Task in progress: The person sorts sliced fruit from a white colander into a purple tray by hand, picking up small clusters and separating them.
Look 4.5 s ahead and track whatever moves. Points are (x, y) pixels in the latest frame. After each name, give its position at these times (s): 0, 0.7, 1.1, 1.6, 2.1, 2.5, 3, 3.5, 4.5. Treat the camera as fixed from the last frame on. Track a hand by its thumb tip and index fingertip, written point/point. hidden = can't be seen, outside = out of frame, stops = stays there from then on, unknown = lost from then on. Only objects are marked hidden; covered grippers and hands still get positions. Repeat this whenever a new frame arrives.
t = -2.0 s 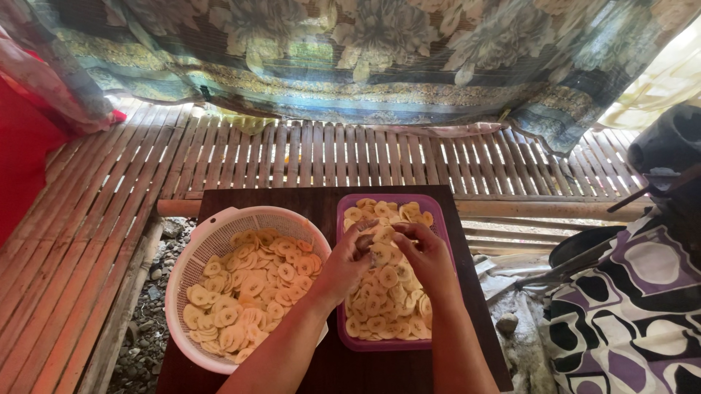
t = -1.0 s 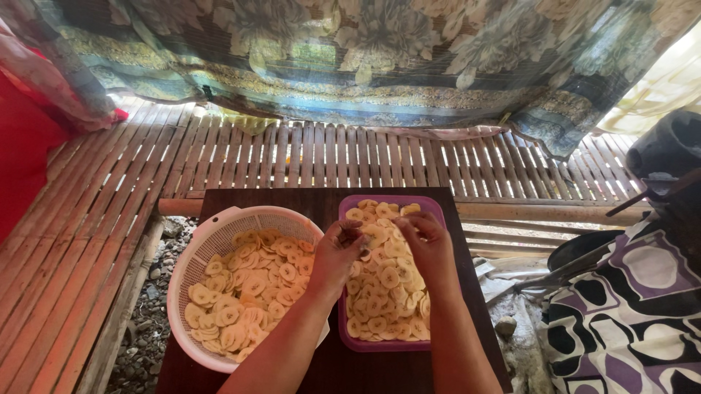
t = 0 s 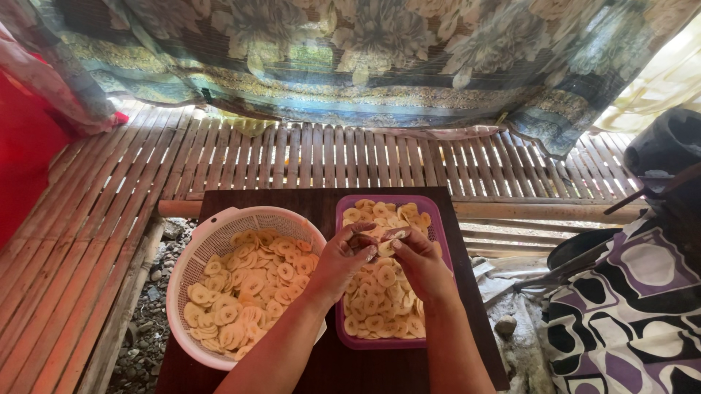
handful of banana slices: hidden hidden hidden hidden (255, 326) (239, 290) (331, 235) (364, 239) (360, 234)
left hand: (374, 248)/(375, 227) (326, 241)/(334, 224) (249, 299)/(261, 292) (233, 329)/(254, 318) (241, 347)/(259, 317) (244, 296)/(249, 273) (335, 233)/(333, 226) (358, 234)/(354, 220) (350, 235)/(350, 215)
right hand: (396, 242)/(390, 235) (406, 244)/(406, 238) (405, 247)/(404, 242) (402, 251)/(400, 244) (397, 253)/(393, 248) (392, 254)/(389, 248) (345, 264)/(345, 244) (399, 245)/(400, 240) (378, 251)/(380, 241)

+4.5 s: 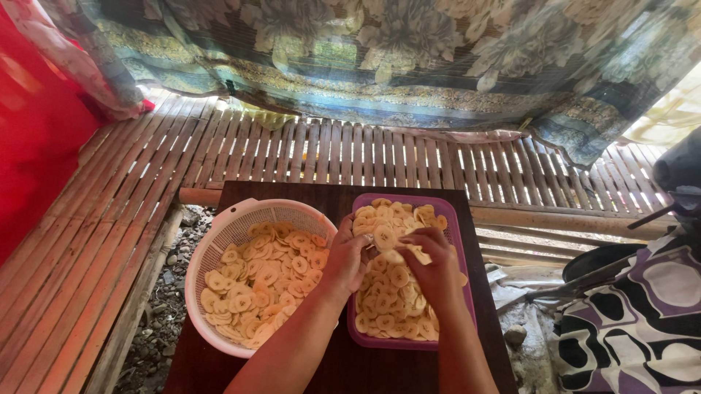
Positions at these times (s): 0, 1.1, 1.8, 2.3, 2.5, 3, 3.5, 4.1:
left hand: (369, 231)/(370, 211) (378, 229)/(372, 210) (371, 225)/(367, 211) (372, 227)/(367, 210) (375, 228)/(371, 213) (374, 225)/(370, 213) (380, 229)/(380, 218) (383, 231)/(383, 220)
right hand: (397, 249)/(399, 239) (395, 237)/(398, 231) (387, 248)/(386, 232) (386, 254)/(386, 236) (396, 235)/(395, 228) (408, 236)/(405, 220) (391, 243)/(400, 229) (395, 247)/(403, 230)

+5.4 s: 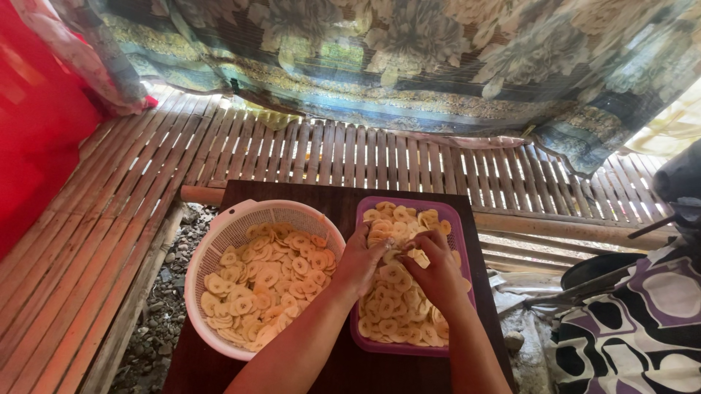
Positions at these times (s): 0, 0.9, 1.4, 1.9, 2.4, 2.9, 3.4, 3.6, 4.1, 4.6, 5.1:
left hand: (389, 236)/(389, 224) (391, 241)/(390, 227) (385, 232)/(384, 220) (388, 234)/(387, 220) (397, 240)/(398, 226) (398, 243)/(402, 230) (382, 231)/(385, 218) (384, 231)/(387, 217) (384, 233)/(388, 218) (373, 232)/(380, 216) (380, 235)/(386, 215)
right hand: (398, 258)/(409, 247) (402, 256)/(413, 242) (418, 265)/(420, 258) (404, 264)/(406, 253) (416, 248)/(418, 228) (423, 255)/(429, 250) (405, 268)/(412, 258) (399, 268)/(406, 264) (396, 265)/(402, 265) (427, 245)/(426, 235) (393, 261)/(395, 253)

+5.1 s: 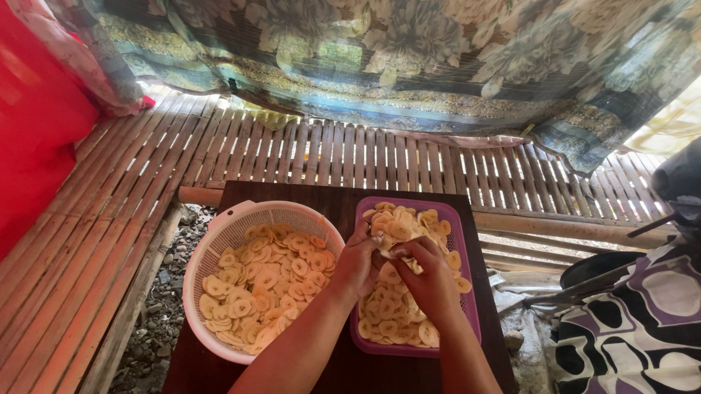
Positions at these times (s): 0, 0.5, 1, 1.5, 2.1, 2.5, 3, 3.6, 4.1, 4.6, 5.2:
handful of banana slices: (384, 233) (392, 235) (388, 234) (396, 240) (398, 241) (392, 238) (390, 236) (390, 238) (394, 239) (397, 239) (400, 240)
left hand: (382, 234)/(388, 214) (387, 231)/(391, 221) (383, 229)/(389, 220) (395, 238)/(401, 227) (397, 238)/(404, 227) (390, 233)/(396, 223) (387, 231)/(393, 219) (387, 231)/(394, 223) (392, 234)/(396, 224) (391, 236)/(395, 224) (398, 242)/(403, 226)
right hand: (394, 261)/(396, 252) (407, 249)/(411, 226) (422, 255)/(427, 251) (415, 250)/(418, 234) (422, 241)/(421, 234) (438, 215)/(441, 215) (437, 218)/(432, 218) (402, 249)/(406, 230) (414, 243)/(419, 237) (450, 242)/(446, 242) (418, 247)/(424, 238)

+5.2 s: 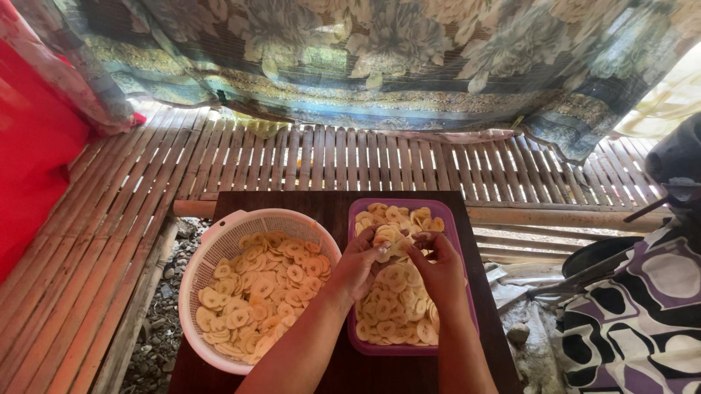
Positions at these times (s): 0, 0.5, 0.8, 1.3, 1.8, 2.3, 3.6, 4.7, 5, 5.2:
handful of banana slices: (390, 241) (388, 240) (391, 241) (399, 240) (398, 241) (388, 236) (391, 236) (400, 242) (400, 240) (404, 246)
left hand: (387, 242)/(392, 227) (376, 235)/(390, 223) (380, 239)/(391, 222) (387, 240)/(397, 223) (389, 246)/(396, 222) (382, 243)/(386, 216) (380, 241)/(390, 218) (386, 240)/(399, 228) (386, 237)/(397, 227) (394, 243)/(405, 233)
right hand: (407, 246)/(413, 237) (417, 253)/(417, 244) (393, 262)/(401, 248) (397, 267)/(402, 250) (396, 270)/(404, 256) (409, 268)/(401, 257) (400, 271)/(403, 262) (402, 257)/(411, 257) (416, 262)/(423, 254) (405, 259)/(415, 253)

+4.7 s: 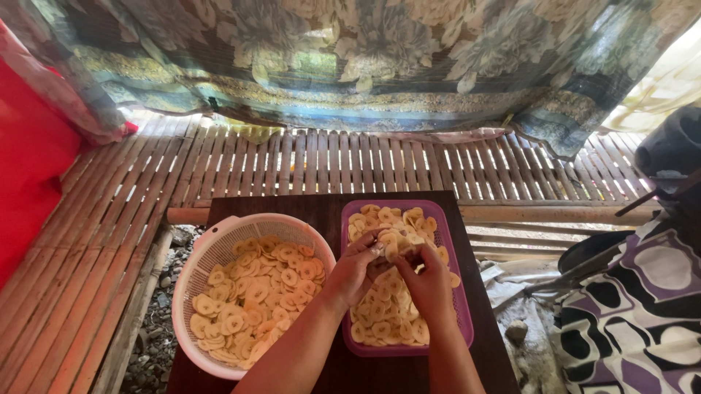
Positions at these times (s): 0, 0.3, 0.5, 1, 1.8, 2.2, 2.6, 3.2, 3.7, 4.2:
handful of banana slices: (392, 243) (393, 241) (397, 247) (387, 249) (392, 248) (386, 252) (381, 246) (391, 227) hidden hidden
left hand: (378, 242)/(391, 229) (379, 239)/(389, 229) (387, 245)/(397, 234) (380, 246)/(388, 236) (377, 243)/(385, 237) (379, 245)/(382, 241) (374, 239)/(376, 237) (392, 232)/(392, 220) (364, 215)/(370, 208) (314, 291)/(315, 260)
right hand: (395, 258)/(404, 258) (409, 262)/(415, 255) (397, 260)/(407, 253) (392, 256)/(393, 239) (408, 257)/(408, 245) (396, 264)/(397, 249) (416, 263)/(418, 255) (442, 236)/(443, 230) (435, 248)/(434, 240) (406, 273)/(403, 265)

